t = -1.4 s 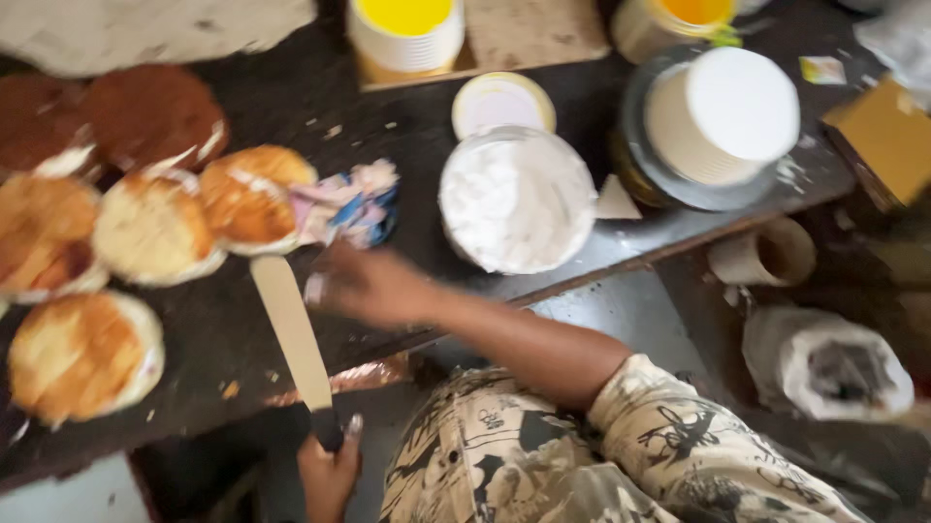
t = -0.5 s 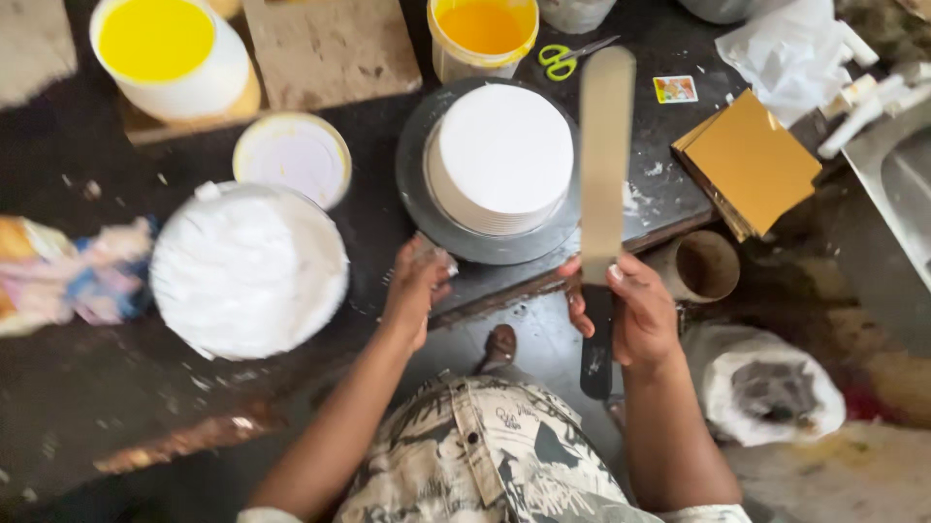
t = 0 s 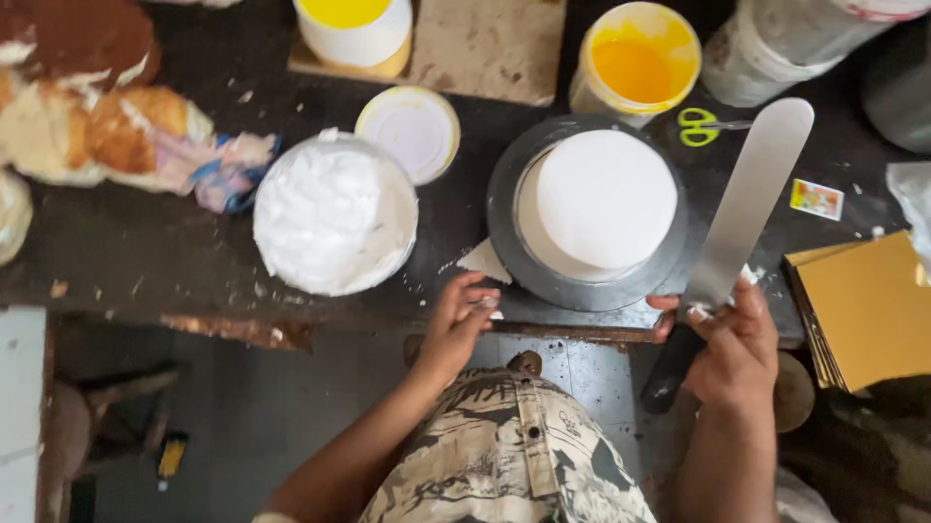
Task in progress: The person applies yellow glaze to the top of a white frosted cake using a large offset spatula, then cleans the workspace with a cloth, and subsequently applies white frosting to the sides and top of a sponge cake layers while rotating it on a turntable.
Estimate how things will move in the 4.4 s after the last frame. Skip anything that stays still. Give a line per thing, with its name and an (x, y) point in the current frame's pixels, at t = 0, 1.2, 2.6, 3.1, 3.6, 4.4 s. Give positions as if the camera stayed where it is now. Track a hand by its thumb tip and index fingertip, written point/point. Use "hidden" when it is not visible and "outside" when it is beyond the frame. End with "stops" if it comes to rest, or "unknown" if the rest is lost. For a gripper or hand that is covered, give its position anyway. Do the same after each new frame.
large metal spatula with black handle: (727, 254) (798, 271) (724, 237) (710, 238) (672, 254) (669, 275)
bucket of yellow glaze: (634, 67) (640, 35) (653, 83) (658, 83) (665, 81) (651, 40)
left hand: (490, 306)/(481, 276) (584, 19)/(575, 37) (597, 30)/(566, 44) (607, 29)/(572, 45) (613, 22)/(590, 39) (606, 11)/(601, 17)
right hand: (699, 312)/(708, 258) (801, 297)/(784, 277) (726, 281)/(723, 273) (719, 291)/(717, 278) (694, 311)/(690, 299) (696, 335)/(687, 315)

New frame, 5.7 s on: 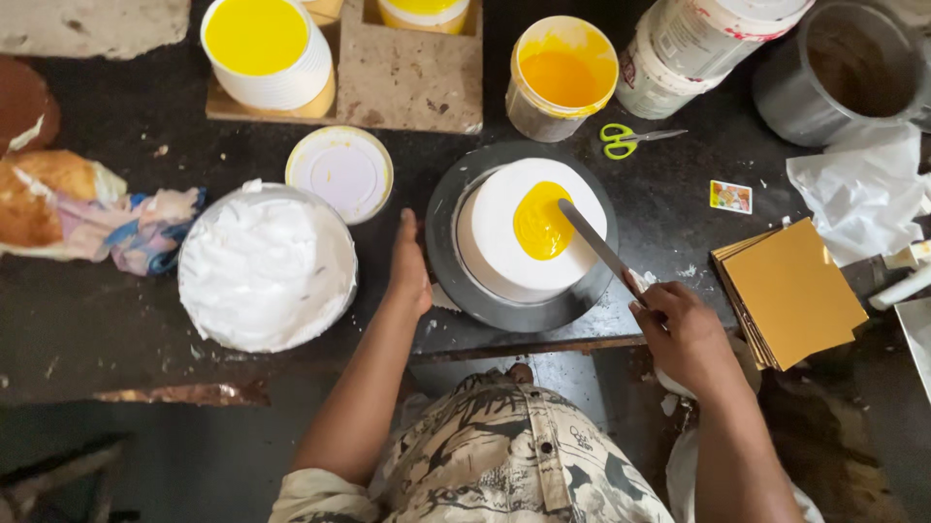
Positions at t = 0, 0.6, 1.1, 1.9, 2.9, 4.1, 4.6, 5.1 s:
large metal spatula with black handle: (617, 266) (603, 280) (602, 282) (602, 281) (599, 285) (594, 293) stops
left hand: (404, 211)/(434, 216) (382, 296)/(435, 282) (393, 295)/(444, 284) (390, 296)/(443, 285) (415, 296)/(470, 302) (415, 295)/(470, 301) (427, 300)/(484, 306) (429, 300)/(491, 315)
right hand: (634, 308)/(640, 304) (629, 322)/(632, 314) (631, 326)/(628, 313) (628, 322)/(625, 309) (629, 326)/(625, 310) (625, 335)/(625, 326) stops

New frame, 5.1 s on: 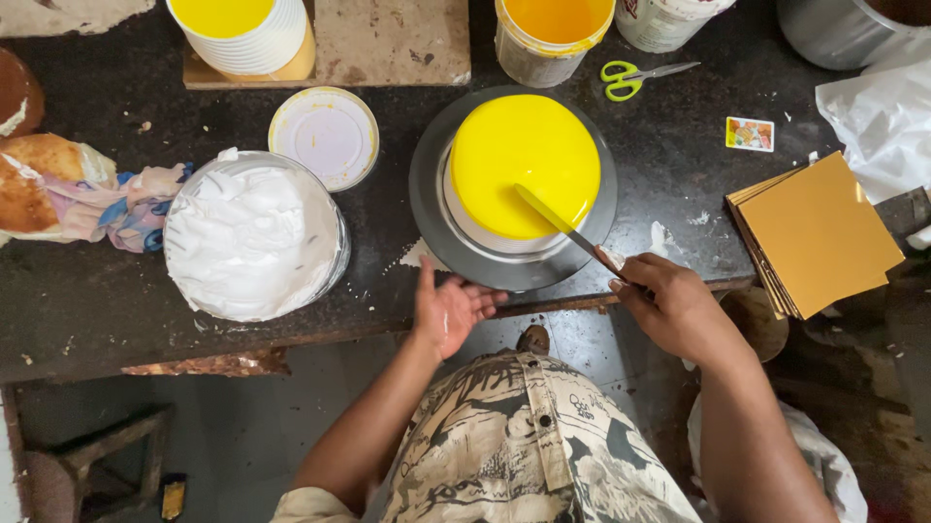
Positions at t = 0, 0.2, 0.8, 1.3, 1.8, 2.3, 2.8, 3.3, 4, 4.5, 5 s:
large metal spatula with black handle: (585, 243) (584, 244) (603, 228) (606, 223) (603, 227) (592, 228) (589, 232) (583, 234) (554, 289) (607, 53) (647, 180)
round frosted cake: (524, 171) (523, 172) (524, 179) (529, 181) (526, 172) (522, 175) (530, 177) (525, 177) (540, 189) (521, 186) (521, 186)
left hand: (420, 256)/(486, 271) (380, 252)/(438, 241) (397, 237)/(458, 245) (372, 164)/(418, 167) (372, 171)/(425, 177) (397, 234)/(454, 234) (380, 243)/(444, 232) (407, 252)/(468, 248) (406, 240)/(466, 245) (393, 279)/(446, 270) (388, 305)/(431, 282)
right hand: (620, 291)/(620, 282) (620, 294)/(622, 284) (628, 271)/(625, 255) (629, 270)/(627, 255) (631, 268)/(629, 251) (620, 275)/(619, 256) (616, 279)/(615, 262) (611, 279)/(609, 262) (603, 326)/(593, 315) (615, 100)/(619, 93) (640, 203)/(641, 184)

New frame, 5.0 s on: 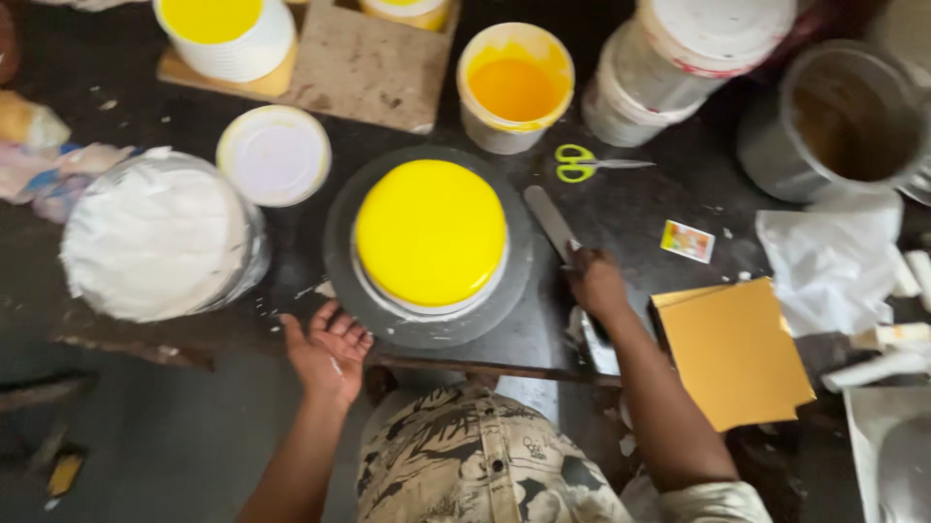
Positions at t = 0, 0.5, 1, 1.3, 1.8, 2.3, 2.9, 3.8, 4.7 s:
large metal spatula with black handle: (569, 250) (536, 288) stops
white triangular serrated scraper: (326, 289) (326, 289) (326, 289) (326, 289) (363, 290) (344, 304) (309, 351) (103, 277) hidden
pink and blue cloth: (61, 174) (61, 174) (61, 174) (61, 174) (61, 174) (61, 174) (61, 174) (62, 243) (14, 255)
left hand: (281, 312)/(338, 298) (289, 287)/(344, 274) (251, 343)/(308, 324) (315, 292)/(323, 295) (364, 288)/(348, 261) (326, 308)/(303, 297) (97, 305)/(89, 295) (74, 256)/(71, 248) (119, 431)/(114, 429)
right hand: (566, 270)/(570, 251) (635, 271)/(658, 249) (526, 378)/(535, 338) (508, 455)/(519, 411) (539, 513)/(552, 468) (385, 356)/(385, 323) (332, 364)/(336, 358) (131, 323)/(122, 313) (60, 330)/(35, 308)

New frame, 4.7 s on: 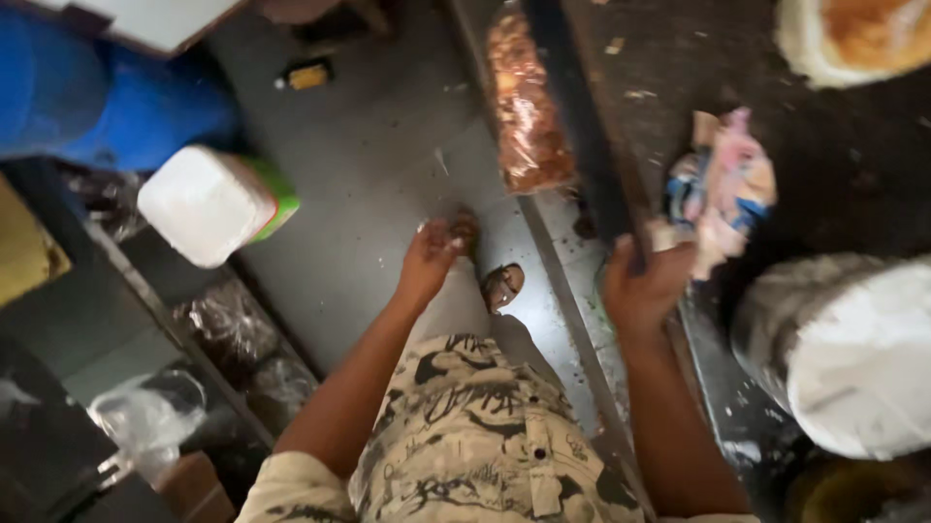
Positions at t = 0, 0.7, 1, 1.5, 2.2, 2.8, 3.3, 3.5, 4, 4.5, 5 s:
white triangular serrated scraper: hidden (427, 171) (438, 180) (400, 229) (671, 312) (661, 430) outside outside outside outside outside
pink and blue cloth: (720, 189) hidden hidden hidden (658, 259) (661, 314) stops
left hand: (456, 244)/(445, 227) (385, 272)/(390, 265) (363, 268)/(351, 243) (364, 252)/(356, 237) (648, 260)/(655, 215) (677, 302)/(677, 247) outside outside (837, 496)/(807, 458) outside (763, 515)/(746, 491)
right hand: (624, 239)/(655, 224) (437, 230)/(453, 205) (442, 195)/(468, 181) (418, 241)/(419, 248) (629, 323)/(632, 314) (644, 429)/(644, 416) outside outside outside outside outside

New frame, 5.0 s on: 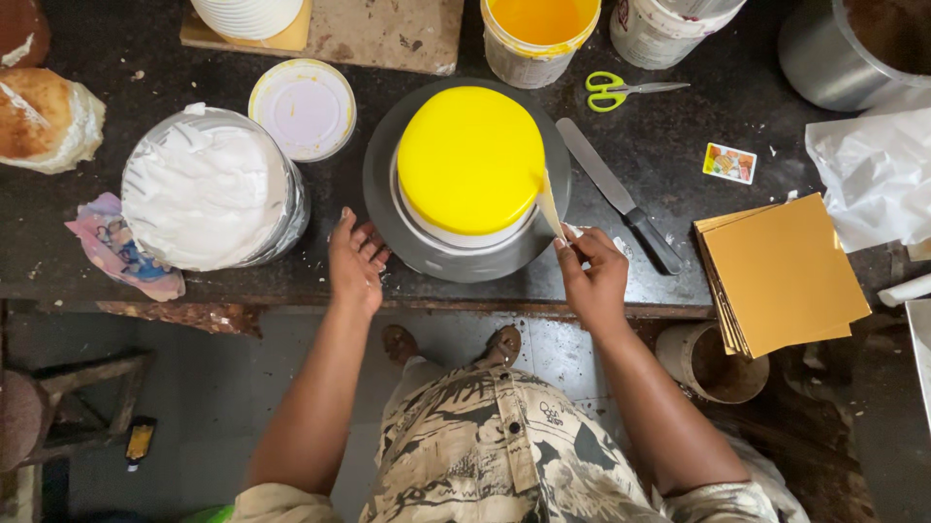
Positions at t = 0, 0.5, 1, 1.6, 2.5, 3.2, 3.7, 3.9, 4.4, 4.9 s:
left hand: (348, 219)/(365, 218) (382, 250)/(384, 244) (458, 282)/(466, 284) (402, 256)/(400, 248) (448, 284)/(449, 286) (437, 279)/(437, 273) (472, 292)/(478, 297) (432, 266)/(438, 266) (481, 307)/(483, 298) (434, 257)/(435, 262)

